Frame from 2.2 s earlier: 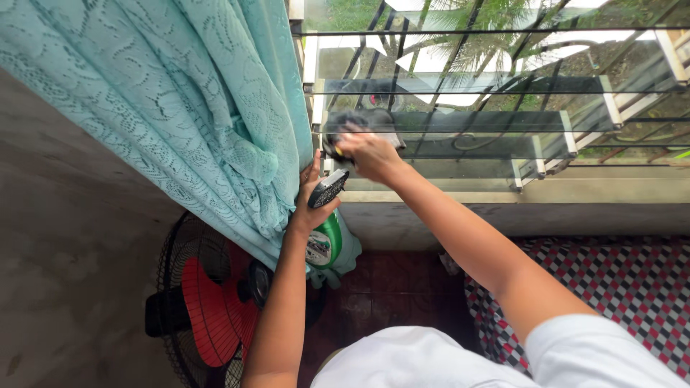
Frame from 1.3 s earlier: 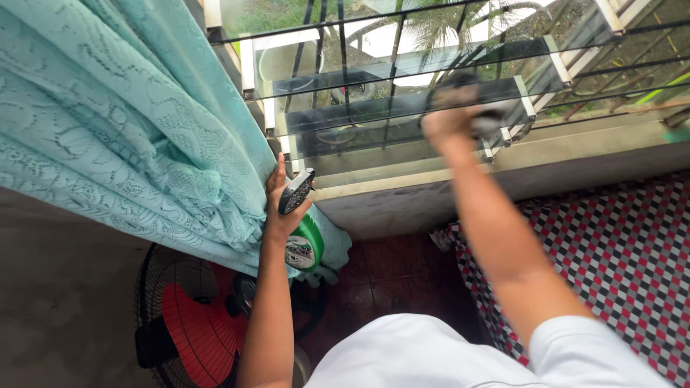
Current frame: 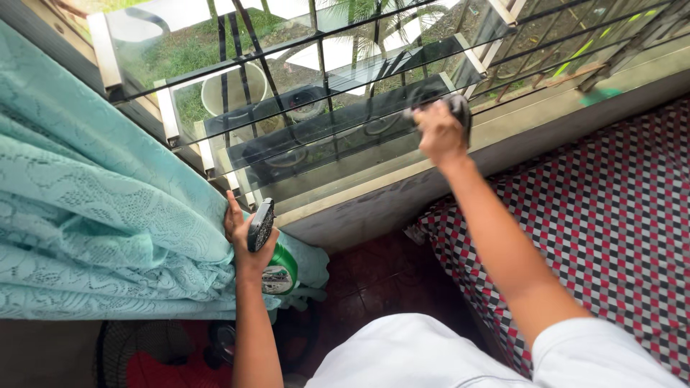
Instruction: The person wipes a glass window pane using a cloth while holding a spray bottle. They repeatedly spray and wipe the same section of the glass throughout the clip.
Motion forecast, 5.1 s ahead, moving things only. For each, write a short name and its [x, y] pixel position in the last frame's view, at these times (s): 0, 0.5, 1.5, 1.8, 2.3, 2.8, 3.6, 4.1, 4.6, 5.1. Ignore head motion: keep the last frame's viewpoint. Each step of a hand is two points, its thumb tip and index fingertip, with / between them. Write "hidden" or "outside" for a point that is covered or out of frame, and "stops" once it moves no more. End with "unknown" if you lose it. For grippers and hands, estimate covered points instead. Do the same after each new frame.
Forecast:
dark gray cleaning cloth: [445, 114] [452, 112] [349, 133] [431, 113] [272, 162] [292, 153] [273, 157] [443, 102] [284, 160] [395, 115]
right hand: [425, 118]/[413, 114] [431, 116]/[426, 103] [348, 158]/[325, 153] [421, 134]/[405, 124] [282, 189]/[260, 188] [308, 183]/[283, 185] [275, 191]/[253, 179] [429, 110]/[427, 103] [287, 180]/[266, 174] [365, 123]/[359, 114]

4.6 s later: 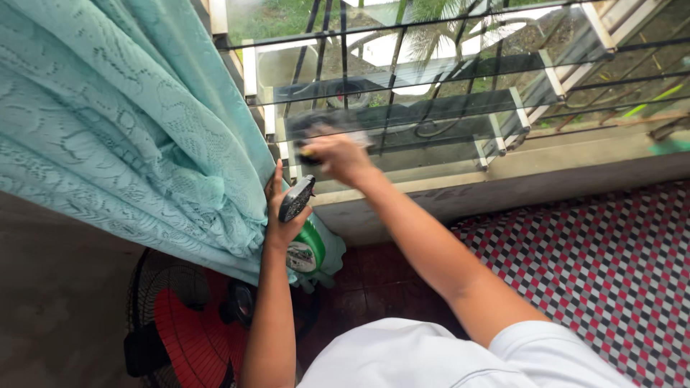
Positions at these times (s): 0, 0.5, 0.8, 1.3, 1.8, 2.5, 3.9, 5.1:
dark gray cleaning cloth: [329, 141] [445, 121] [372, 127] [434, 123] [473, 102] [383, 120] [322, 138] [372, 133]
right hand: [327, 161]/[309, 151] [414, 123]/[410, 113] [365, 146]/[345, 139] [394, 126]/[392, 115] [460, 111]/[447, 93] [375, 137]/[360, 127] [313, 162]/[303, 156] [351, 152]/[344, 148]

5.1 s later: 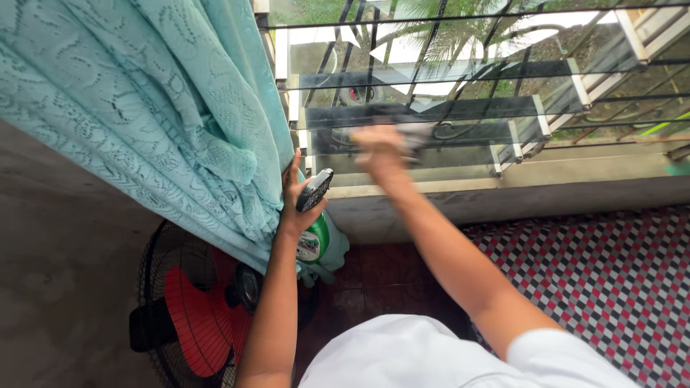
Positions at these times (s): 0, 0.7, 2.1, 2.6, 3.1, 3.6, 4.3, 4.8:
green spray bottle: [313, 232] [312, 231] [313, 231] [312, 236] [310, 233] [311, 234] [333, 227] [367, 232]
dark gray cleaning cloth: [390, 130] [448, 126] [346, 138] [340, 126] [337, 114] [509, 118] [518, 117] [521, 144]
left hand: [322, 200]/[325, 183] [320, 200]/[324, 181] [326, 204]/[327, 186] [325, 203]/[326, 186] [322, 202]/[324, 184] [324, 201]/[328, 181] [339, 192]/[334, 177] [382, 208]/[381, 187]
right hand: [367, 147]/[360, 143] [417, 133]/[417, 124] [337, 169]/[324, 158] [329, 150]/[316, 141] [323, 133]/[311, 119] [481, 119]/[487, 106] [498, 122]/[493, 109] [498, 145]/[501, 135]

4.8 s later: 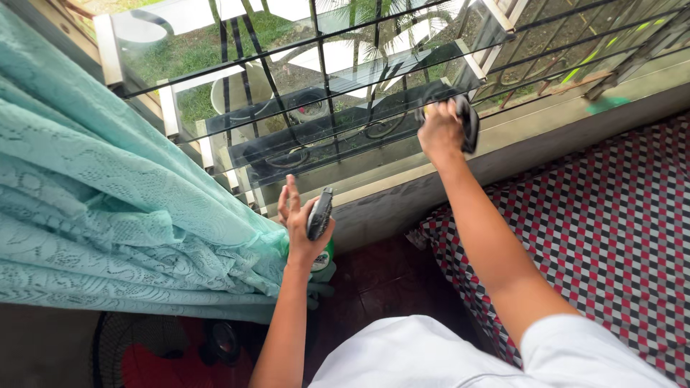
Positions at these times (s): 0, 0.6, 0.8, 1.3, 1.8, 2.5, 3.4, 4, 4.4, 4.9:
green spray bottle: [322, 248] [333, 228] [333, 229] [334, 230] [338, 228] [309, 253] [286, 268] [290, 256] [287, 256] [293, 255]
dark gray cleaning cloth: [450, 115] [445, 123] [441, 106] [440, 118] [336, 126] [298, 135] [268, 153] [300, 144] [358, 131] [281, 141]
left hand: [330, 220]/[323, 200] [351, 213]/[348, 192] [350, 213]/[346, 192] [350, 212]/[347, 193] [350, 216]/[341, 194] [309, 227]/[295, 209] [274, 243]/[261, 231] [277, 230]/[266, 219] [274, 228]/[258, 217] [281, 225]/[269, 213]
right hand: [428, 122]/[429, 111] [430, 131]/[431, 118] [418, 94]/[423, 89] [429, 132]/[428, 114] [319, 148]/[314, 143] [286, 160]/[283, 158] [264, 182]/[246, 176] [302, 176]/[282, 169] [350, 147]/[331, 149] [278, 168]/[260, 163]

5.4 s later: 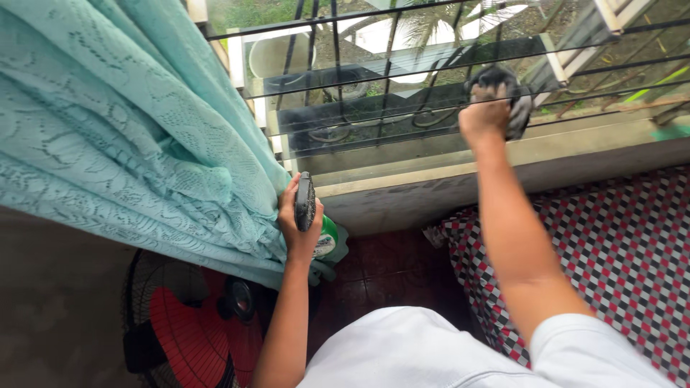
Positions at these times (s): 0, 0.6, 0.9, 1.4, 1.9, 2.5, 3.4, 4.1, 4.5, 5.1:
green spray bottle: [321, 232] [331, 236] [346, 241] [379, 243] [448, 216] [405, 217] [340, 226] [360, 218] [361, 217] [370, 219]
dark gray cleaning cloth: [498, 99] [440, 112] [489, 109] [500, 93] [505, 184] [491, 137] [388, 145] [458, 138] [408, 140] [421, 141]
left hand: [315, 201]/[305, 182] [328, 203]/[316, 186] [347, 210]/[339, 194] [393, 204]/[389, 191] [469, 169]/[460, 165] [407, 169]/[400, 172] [331, 189]/[313, 173] [369, 194]/[350, 165] [371, 197]/[352, 166] [375, 196]/[358, 166]
right hand: [469, 104]/[468, 89] [424, 121]/[408, 114] [436, 112]/[434, 105] [485, 99]/[479, 87] [508, 198]/[503, 184] [486, 149]/[480, 139] [382, 162]/[368, 155] [449, 153]/[438, 143] [387, 150]/[381, 134] [395, 141]/[396, 127]

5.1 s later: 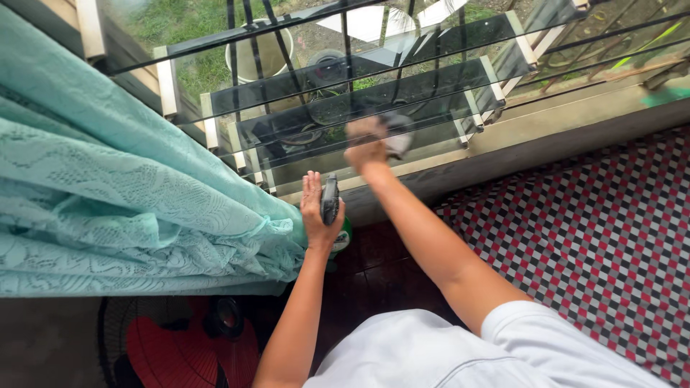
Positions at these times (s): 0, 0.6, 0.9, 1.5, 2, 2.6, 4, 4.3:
green spray bottle: [336, 226] [305, 234] [304, 232] [300, 235] [304, 236] [299, 238] [280, 243] [283, 243]
dark gray cleaning cloth: [382, 134] [404, 124] [339, 137] [443, 121] [438, 119] [397, 123] [389, 122] [330, 148]
left hand: [339, 201]/[315, 173] [297, 205]/[282, 188] [297, 204]/[284, 191] [292, 204]/[283, 196] [294, 203]/[284, 195] [290, 211]/[282, 206] [274, 213]/[256, 185] [281, 213]/[262, 184]
right hand: [355, 137]/[353, 123] [371, 126]/[378, 112] [340, 157]/[325, 151] [429, 133]/[428, 115] [413, 129]/[413, 111] [372, 130]/[377, 107] [369, 133]/[363, 112] [312, 162]/[299, 145]

